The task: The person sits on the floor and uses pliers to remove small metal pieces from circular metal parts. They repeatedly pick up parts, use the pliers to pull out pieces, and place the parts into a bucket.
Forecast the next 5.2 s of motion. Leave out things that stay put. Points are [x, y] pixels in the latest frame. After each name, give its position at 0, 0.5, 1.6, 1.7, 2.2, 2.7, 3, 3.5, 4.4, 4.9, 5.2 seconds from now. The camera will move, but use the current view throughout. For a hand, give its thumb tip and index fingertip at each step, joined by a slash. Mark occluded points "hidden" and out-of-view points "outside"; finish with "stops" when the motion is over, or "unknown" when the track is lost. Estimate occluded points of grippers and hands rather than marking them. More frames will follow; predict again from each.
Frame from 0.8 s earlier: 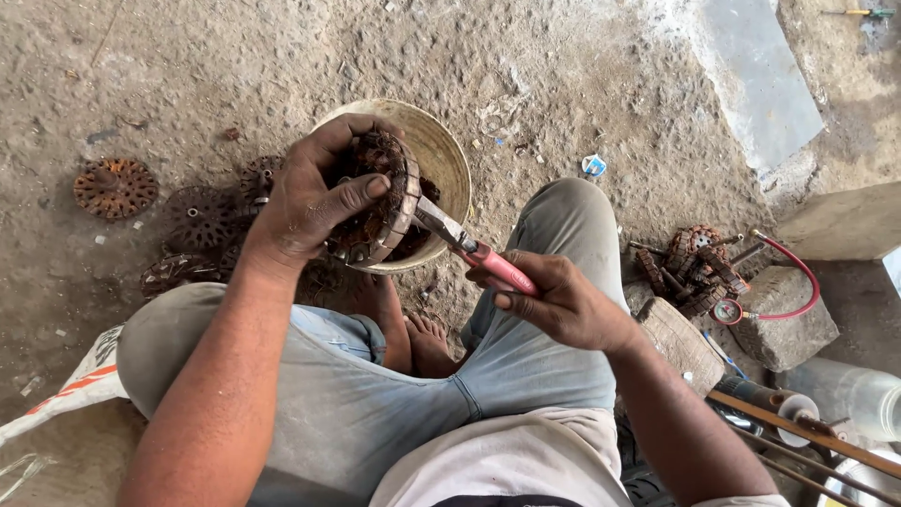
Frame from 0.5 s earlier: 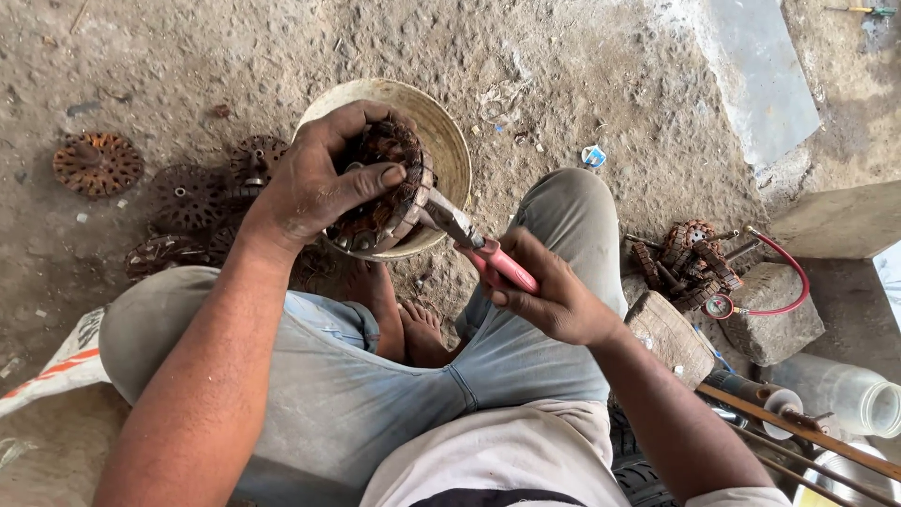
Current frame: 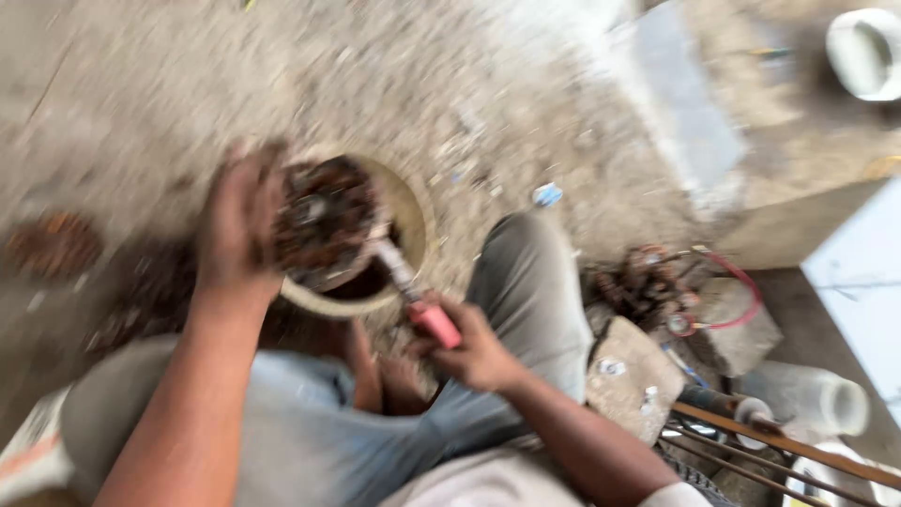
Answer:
round metal stator with copper windings: [327, 218] [325, 211] [303, 202] [295, 200] [280, 204] [277, 197] [281, 192] [291, 192] [304, 212] [242, 187] [254, 198]
red-handled pliers: [415, 299] [401, 299] [384, 314] [379, 309] [413, 245] [391, 289] [367, 288] [374, 281] [388, 265] [393, 279] [399, 276]
left hand: [250, 156]/[298, 139] [267, 194]/[305, 166] [244, 191]/[280, 148] [234, 190]/[277, 145] [209, 192]/[235, 180] [211, 191]/[236, 180] [215, 194]/[247, 163] [247, 198]/[258, 137] [282, 194]/[274, 144] [175, 184]/[202, 140] [188, 190]/[214, 151]
right hand: [424, 353]/[416, 318] [389, 349]/[391, 328] [417, 360]/[396, 394] [415, 364]/[396, 393] [426, 268]/[455, 243] [408, 343]/[379, 325] [415, 338]/[347, 323] [442, 367]/[348, 282] [398, 326]/[386, 311] [406, 350]/[393, 346] [416, 338]/[384, 308]

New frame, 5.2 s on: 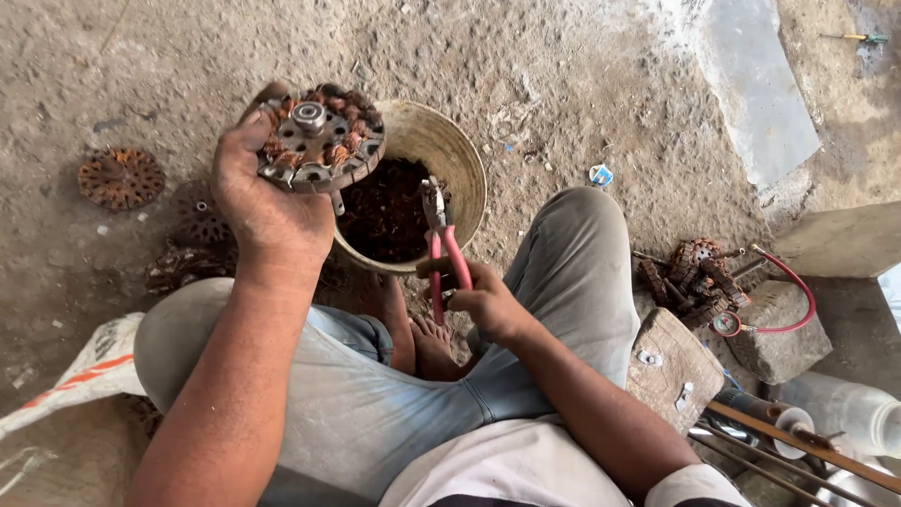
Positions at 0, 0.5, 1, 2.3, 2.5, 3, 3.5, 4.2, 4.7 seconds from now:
round metal stator with copper windings: [315, 138] [345, 152] [386, 176] [433, 205] [423, 204] [423, 199] [468, 189] [443, 209] [438, 210]
red-handled pliers: [442, 239] [431, 239] [477, 178] [504, 213] [482, 213] [483, 213] [503, 212] [495, 215] [488, 215]
left hand: [255, 122]/[281, 87] [295, 137]/[309, 102] [332, 143]/[356, 127] [447, 199]/[425, 174] [440, 195]/[418, 165] [423, 168]/[401, 156] [483, 183]/[460, 152] [464, 212]/[435, 169] [458, 209]/[409, 167]
right hand: [452, 302]/[424, 270] [457, 302]/[412, 270] [470, 241]/[447, 197] [469, 239]/[460, 256] [455, 239]/[450, 254] [452, 233]/[447, 250] [473, 235]/[460, 241] [460, 249]/[460, 266] [455, 258]/[451, 271]

